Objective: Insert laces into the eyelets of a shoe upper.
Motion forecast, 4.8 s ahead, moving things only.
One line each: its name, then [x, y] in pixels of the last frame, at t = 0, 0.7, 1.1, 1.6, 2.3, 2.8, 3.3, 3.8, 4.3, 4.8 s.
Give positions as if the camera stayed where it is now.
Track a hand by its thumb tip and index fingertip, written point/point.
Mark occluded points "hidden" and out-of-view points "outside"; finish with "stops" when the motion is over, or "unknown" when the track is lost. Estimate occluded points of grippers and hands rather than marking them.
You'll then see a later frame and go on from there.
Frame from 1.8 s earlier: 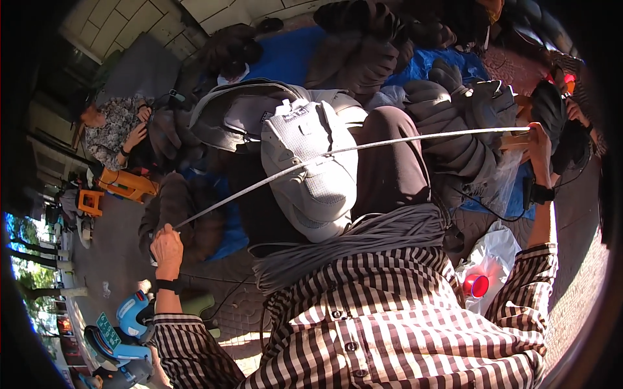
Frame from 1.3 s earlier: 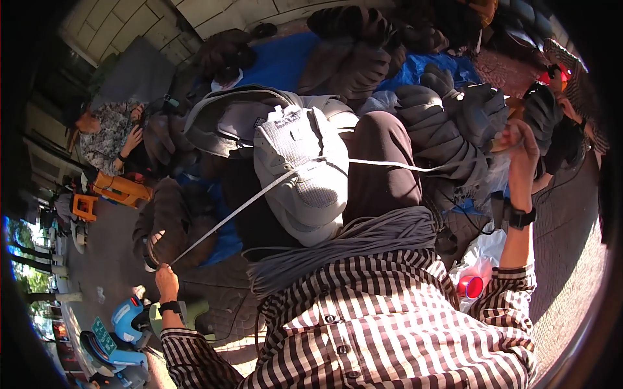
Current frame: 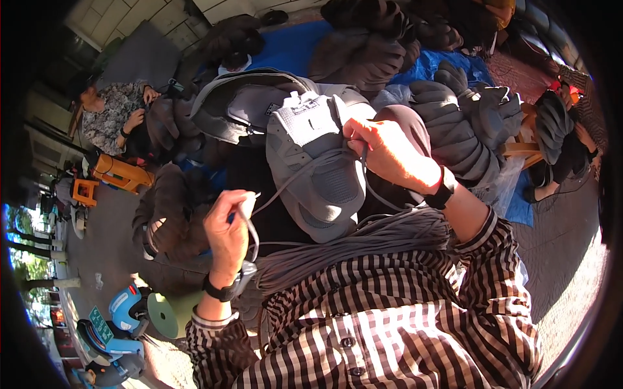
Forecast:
gray shoe upper: [316, 167] [316, 168] [318, 167] [318, 167] [323, 168] [320, 168] [320, 171] [317, 169] [321, 168] [340, 153]
gray shoelace: [321, 158] [321, 157] [326, 156] [325, 153] [327, 155] [326, 159] [328, 156] [318, 159] [303, 184] [388, 159]
left hand: [249, 201]/[248, 196] [290, 161]/[294, 150] [297, 162]/[307, 150] [285, 167]/[300, 151] [291, 167]/[299, 150] [294, 164]/[294, 157] [307, 153]/[298, 149] [303, 150]/[302, 143] [367, 259]/[378, 250] [379, 206]/[363, 215]
right hand: [352, 143]/[350, 137] [353, 144]/[354, 141] [356, 142]/[353, 138] [373, 126]/[366, 119] [350, 142]/[349, 137] [356, 144]/[356, 141] [340, 145]/[336, 139] [339, 139]/[340, 131] [322, 154]/[326, 155] [320, 268]/[314, 271]

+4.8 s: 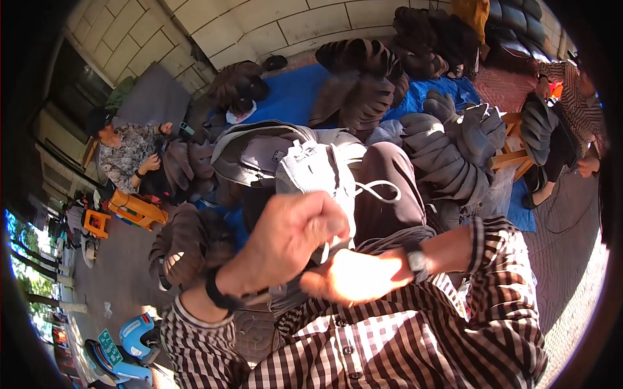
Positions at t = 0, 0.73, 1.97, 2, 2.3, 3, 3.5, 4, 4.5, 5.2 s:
gray shoe upper: [314, 189] [314, 189] [313, 200] stops
gray shoelace: [360, 189] [317, 200] [312, 191] [313, 191] [308, 192] [306, 186] [302, 185] [309, 188] [317, 188] [318, 189]
left hand: [345, 221]/[338, 230] [300, 217]/[292, 213] [242, 223]/[239, 225] [235, 226]/[232, 227] [216, 237]/[215, 239] [207, 191]/[205, 194] [212, 205]/[210, 206] [251, 213]/[251, 209] [311, 200]/[306, 199] [292, 204]/[298, 196]
right hand: [320, 287]/[316, 291] [348, 248]/[338, 238] [342, 178]/[339, 183] [341, 178]/[338, 183] [340, 190]/[333, 186] [331, 193]/[326, 183] [330, 182]/[327, 179] [359, 165]/[356, 164] [328, 176]/[327, 170] [333, 181]/[336, 182]

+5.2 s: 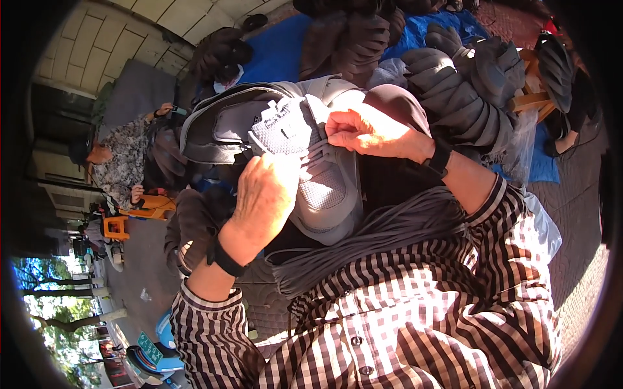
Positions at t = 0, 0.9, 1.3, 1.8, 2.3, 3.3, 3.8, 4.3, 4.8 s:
left hand: [285, 176]/[291, 166] [280, 166]/[287, 156] [279, 162]/[282, 153] [309, 166]/[306, 161] [317, 166]/[310, 157] [298, 169]/[300, 167] [296, 163]/[297, 158] [292, 156]/[294, 146] [293, 157]/[293, 150]
right hand: [331, 142]/[335, 142] [357, 136]/[362, 141] [358, 135]/[363, 140] [354, 138]/[360, 142] [354, 141]/[360, 145] [393, 117]/[398, 121] [438, 75]/[442, 79] [448, 53]/[451, 57] [406, 83]/[398, 66]

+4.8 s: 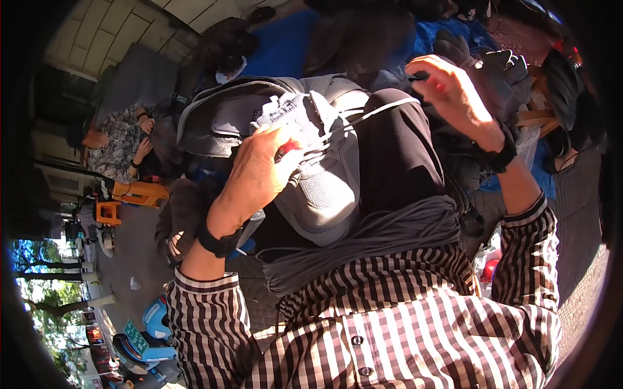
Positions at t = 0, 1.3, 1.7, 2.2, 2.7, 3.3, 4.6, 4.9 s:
gray shoe upper: [311, 167] [303, 168] [302, 168] [305, 168] [305, 168] [305, 168] [300, 171] [299, 171]
gray shoelace: [319, 144] [299, 155] [295, 156] [302, 150] [303, 150] [309, 147] [313, 146] [314, 147]
left hand: [295, 153]/[295, 145] [267, 172]/[275, 167] [267, 169]/[270, 168] [266, 179]/[265, 170] [219, 192]/[215, 190] [192, 222]/[191, 225] [216, 253]/[216, 254] [220, 244]/[219, 243]
right hand: [415, 88]/[409, 71] [336, 137]/[335, 132] [349, 125]/[351, 121] [374, 131]/[371, 118] [453, 96]/[453, 92] [499, 110]/[497, 106] [341, 130]/[336, 124] [337, 131]/[330, 126]

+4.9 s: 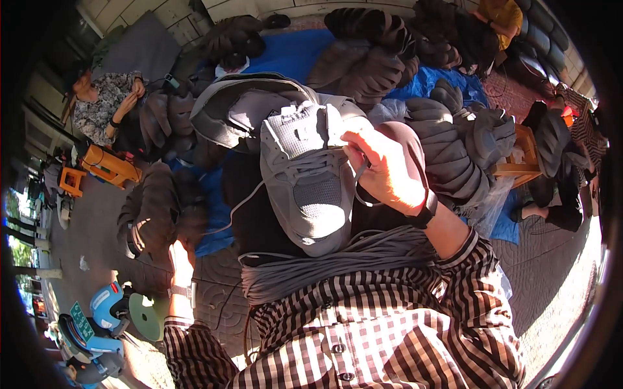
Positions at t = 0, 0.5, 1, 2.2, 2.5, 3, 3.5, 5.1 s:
gray shoelace: [311, 160] [311, 161] [312, 161] [313, 162] [314, 161] [309, 163] [320, 161] [264, 270]
left hand: [186, 241]/[185, 239] [238, 186]/[239, 183] [276, 159]/[277, 154] [273, 164]/[278, 144] [277, 152]/[289, 137] [267, 144]/[277, 126] [272, 168]/[282, 154] [486, 160]/[463, 168]
right hand: [349, 150]/[346, 143] [346, 153]/[341, 139] [347, 152]/[342, 136] [352, 146]/[347, 136] [351, 143]/[345, 132] [350, 116]/[344, 108] [352, 141]/[341, 133] [193, 324]/[211, 309]

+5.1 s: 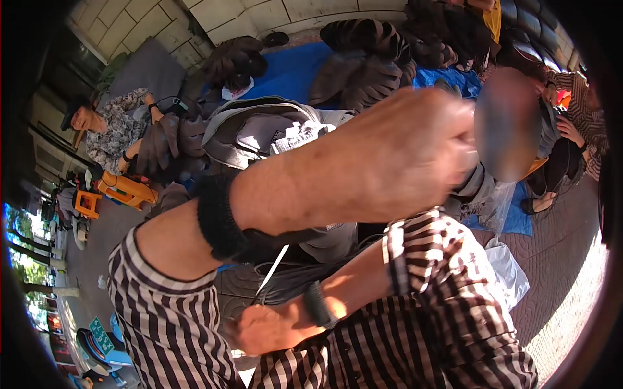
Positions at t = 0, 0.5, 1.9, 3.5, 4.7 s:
gray shoe upper: [307, 136] [307, 136] [307, 136] [307, 136] [339, 177]
gray shoelace: [274, 269] [318, 176] [311, 168] [312, 166] [324, 166]
left hand: [461, 158]/[440, 168] [297, 212]/[289, 209] [264, 177]/[263, 181] [228, 165]/[229, 161] [298, 180]/[302, 169]
right hand: [212, 325]/[229, 311] [359, 225]/[338, 214] [356, 165]/[358, 161] [363, 151]/[361, 150] [344, 150]/[349, 144]

